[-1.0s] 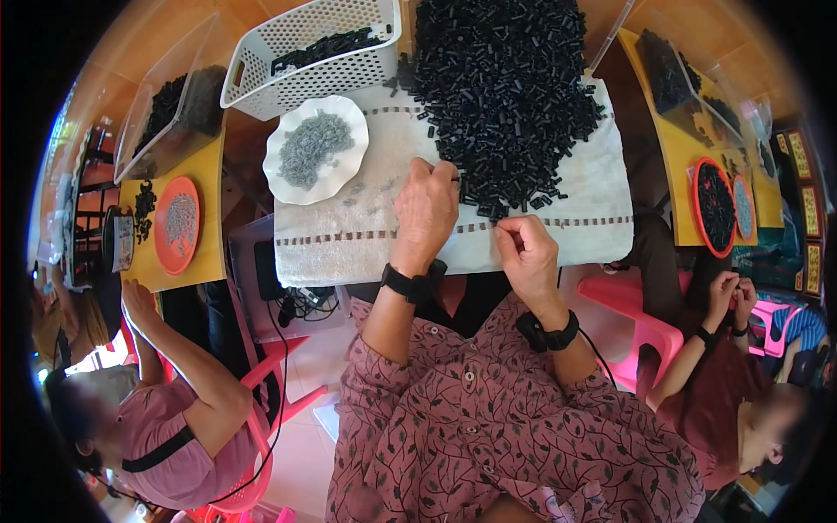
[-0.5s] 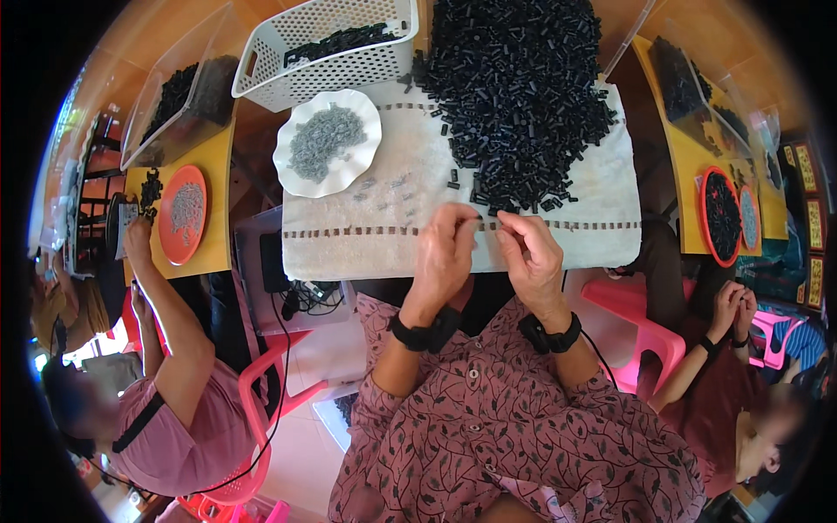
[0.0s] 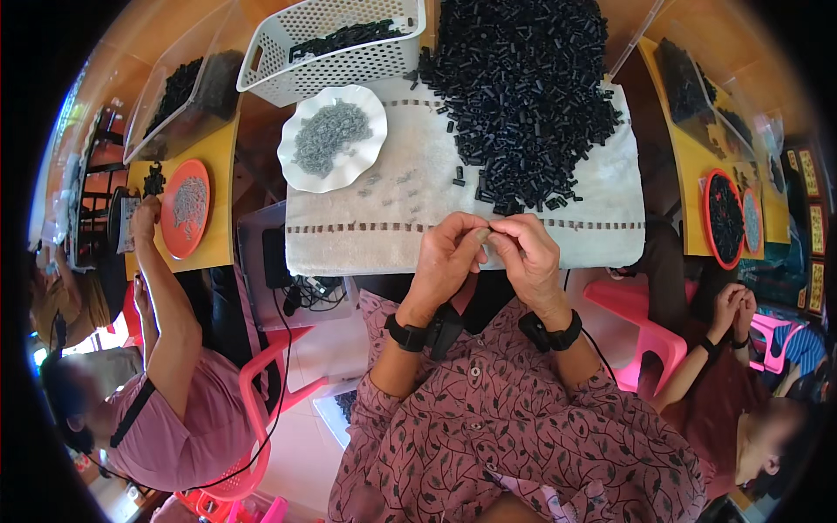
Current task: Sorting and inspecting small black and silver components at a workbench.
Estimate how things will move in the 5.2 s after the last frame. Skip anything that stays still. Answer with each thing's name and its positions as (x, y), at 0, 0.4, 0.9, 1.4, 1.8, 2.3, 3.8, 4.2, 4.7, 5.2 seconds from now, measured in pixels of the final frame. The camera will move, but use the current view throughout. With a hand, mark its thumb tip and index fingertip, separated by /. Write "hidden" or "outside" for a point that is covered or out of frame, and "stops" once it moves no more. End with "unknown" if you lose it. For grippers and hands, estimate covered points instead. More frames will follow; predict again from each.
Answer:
small black plastic sleeve: (458, 182) (458, 182) (462, 174) (465, 184) (463, 220) (468, 238) (456, 242) stops
small black plastic component: hidden (488, 226) (491, 225) (495, 225) (497, 228) (483, 243) (469, 248) (467, 247) (461, 249) (460, 250)
left hand: (484, 230)/(490, 229) (459, 193)/(459, 190) (465, 177)/(456, 170) (465, 193)/(465, 184) (455, 226)/(459, 209) (458, 240)/(467, 223) (447, 248)/(453, 228) stops
right hand: (498, 234)/(497, 223) (496, 233)/(500, 225) (497, 235)/(501, 228) (498, 235)/(503, 227) (500, 237)/(502, 225) (490, 250)/(490, 238) (476, 257)/(478, 246) (476, 257)/(478, 249) (470, 259)/(471, 253) (467, 259)/(471, 253)

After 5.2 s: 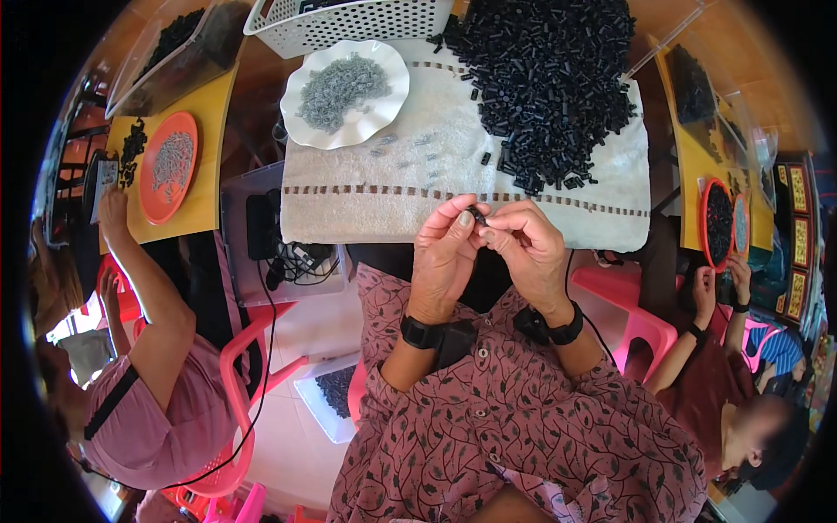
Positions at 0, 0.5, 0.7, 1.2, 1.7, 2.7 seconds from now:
small black plastic sleeve: (475, 212) (466, 210) (455, 210) (448, 213) (455, 212) (445, 211)
small black plastic component: (481, 221) (486, 222) (483, 199) hidden hidden (468, 180)
left hand: (463, 217)/(469, 196) (458, 216)/(462, 196) (446, 216)/(448, 196) (439, 217)/(442, 199) (443, 216)/(447, 198) (435, 219)/(437, 196)
right hand: (487, 231)/(493, 225) (490, 229)/(497, 222) (489, 210)/(493, 202) (478, 181)/(476, 172) (429, 146)/(431, 142) (470, 196)/(468, 193)

